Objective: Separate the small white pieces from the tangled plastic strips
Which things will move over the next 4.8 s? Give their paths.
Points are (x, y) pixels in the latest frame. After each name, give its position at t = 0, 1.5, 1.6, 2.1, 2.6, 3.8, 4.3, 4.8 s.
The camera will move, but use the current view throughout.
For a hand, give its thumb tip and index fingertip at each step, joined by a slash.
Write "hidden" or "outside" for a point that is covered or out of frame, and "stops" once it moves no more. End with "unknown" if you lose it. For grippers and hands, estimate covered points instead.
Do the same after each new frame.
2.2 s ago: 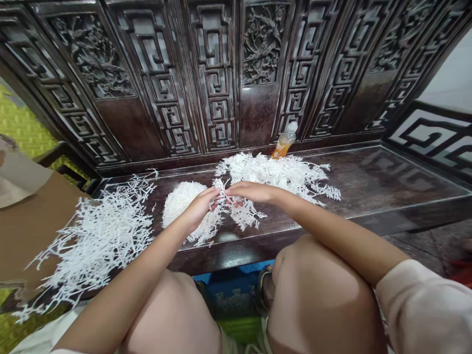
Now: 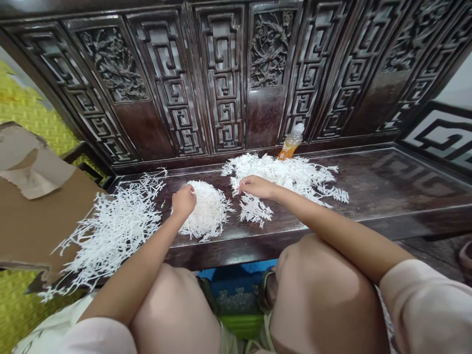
white branching plastic sprig: (253, 206) (248, 207) (248, 208) (247, 204) (250, 204) (249, 203) (249, 201) (259, 192)
left hand: (194, 194)/(195, 192) (229, 191)/(227, 193) (229, 190)/(225, 195) (227, 187)/(226, 195) (223, 185)/(227, 189) (234, 187)/(229, 196) (233, 187)/(226, 197) (219, 187)/(212, 197)
right hand: (239, 188)/(240, 194) (237, 194)/(235, 196) (235, 194)/(234, 197) (231, 184)/(239, 188) (236, 181)/(244, 187) (231, 181)/(235, 187) (231, 180)/(237, 186) (253, 171)/(257, 178)

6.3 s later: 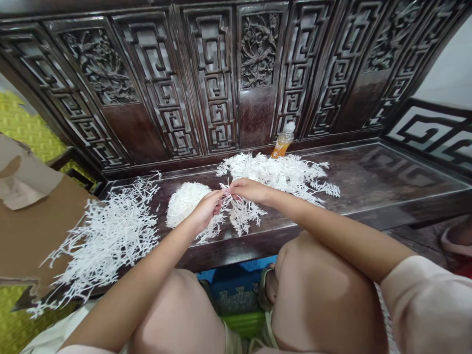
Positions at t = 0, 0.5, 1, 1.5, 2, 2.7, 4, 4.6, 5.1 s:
white branching plastic sprig: (240, 208) (239, 211) (240, 210) (241, 208) (248, 201) (246, 205) (238, 203) stops
left hand: (227, 189)/(225, 197) (226, 189)/(224, 199) (223, 185)/(220, 197) (230, 188)/(225, 199) (208, 185)/(204, 194) (194, 195)/(196, 196) (215, 187)/(216, 190) (221, 189)/(223, 187) (220, 191)/(218, 191)
right hand: (228, 191)/(233, 198) (226, 189)/(231, 196) (223, 181)/(229, 188) (228, 177)/(231, 184) (237, 174)/(239, 180) (233, 184)/(236, 190) (221, 189)/(231, 181) (224, 189)/(229, 183) (223, 191)/(228, 184)

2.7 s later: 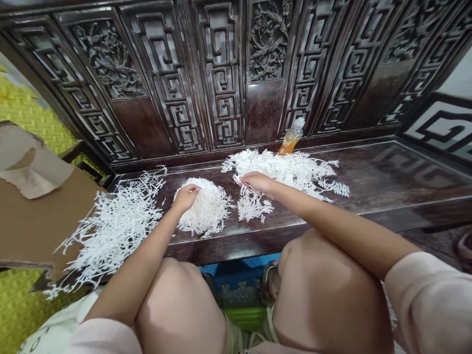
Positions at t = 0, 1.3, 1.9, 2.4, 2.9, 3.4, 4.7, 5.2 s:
white branching plastic sprig: (251, 202) (243, 199) (244, 200) (242, 201) (241, 201) (241, 201) (239, 206) (250, 209)
left hand: (199, 190)/(201, 191) (220, 182)/(221, 185) (227, 185)/(228, 182) (225, 187)/(223, 187) (226, 193)/(227, 188) (227, 190)/(229, 186) (208, 184)/(208, 184) (233, 184)/(230, 195)
right hand: (239, 180)/(241, 186) (227, 184)/(237, 176) (230, 184)/(235, 179) (229, 187)/(234, 180) (229, 190)/(233, 185) (227, 189)/(231, 184) (221, 197)/(227, 189) (233, 205)/(236, 197)

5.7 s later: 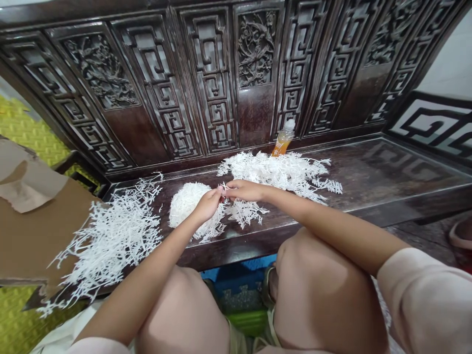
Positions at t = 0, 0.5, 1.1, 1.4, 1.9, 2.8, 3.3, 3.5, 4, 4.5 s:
left hand: (224, 186)/(225, 199) (226, 190)/(224, 198) (222, 189)/(224, 198) (219, 184)/(218, 193) (219, 184)/(221, 186) (225, 197)/(225, 194) (224, 197)/(223, 192) stops
right hand: (224, 194)/(227, 198) (225, 188)/(228, 193) (224, 189)/(227, 195) (222, 183)/(223, 191) (225, 184)/(226, 193) (225, 198)/(230, 201) (226, 196)/(228, 203) (224, 197)/(225, 204) (225, 195)/(226, 202) (223, 190)/(227, 199)

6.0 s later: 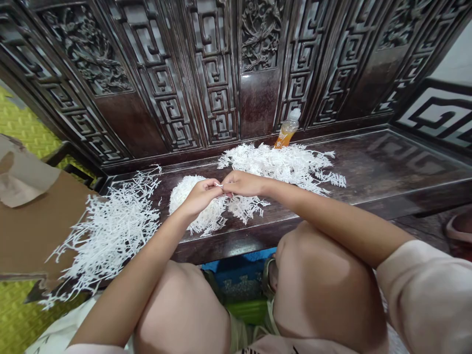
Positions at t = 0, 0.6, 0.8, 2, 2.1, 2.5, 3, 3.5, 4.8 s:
white branching plastic sprig: (242, 204) (239, 204) (246, 195) (245, 202) (245, 203) (245, 204) (244, 202) (263, 179) (243, 200)
left hand: (223, 192)/(223, 193) (212, 188)/(211, 191) (207, 184)/(207, 181) (229, 194)/(231, 193) (230, 194)/(231, 195) (231, 197)/(230, 198) (227, 187)/(232, 196) (210, 188)/(209, 190) (227, 185)/(223, 197)
right hand: (224, 189)/(231, 198) (229, 174)/(236, 180) (240, 173)/(244, 179) (233, 190)/(237, 197) (232, 192)/(237, 198) (227, 193)/(232, 200) (225, 189)/(233, 197) (257, 161)/(257, 169) (224, 184)/(227, 190)

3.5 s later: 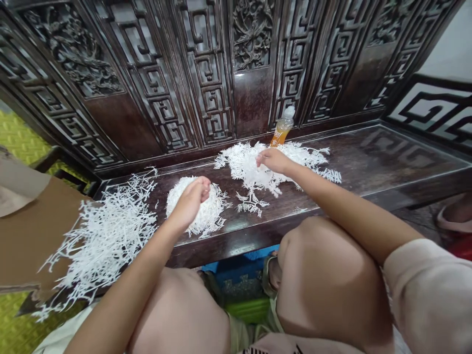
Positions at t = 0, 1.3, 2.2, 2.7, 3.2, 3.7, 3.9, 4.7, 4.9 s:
white branching plastic sprig: (260, 177) (241, 199) (245, 197) (243, 195) (260, 185) (253, 198) (254, 210) (242, 222) (235, 222)
left hand: (207, 188)/(205, 190) (223, 185)/(220, 196) (192, 195)/(189, 199) (191, 190)/(189, 188) (213, 192)/(217, 187) (246, 184)/(244, 177) (249, 191)/(247, 183) (233, 202)/(233, 207) (233, 196)/(230, 205)
right hand: (253, 159)/(254, 167) (220, 183)/(224, 189) (228, 183)/(232, 189) (228, 167)/(234, 180) (251, 155)/(239, 146) (246, 165)/(237, 163) (241, 175)/(231, 174) (230, 201)/(234, 203) (230, 194)/(232, 199)

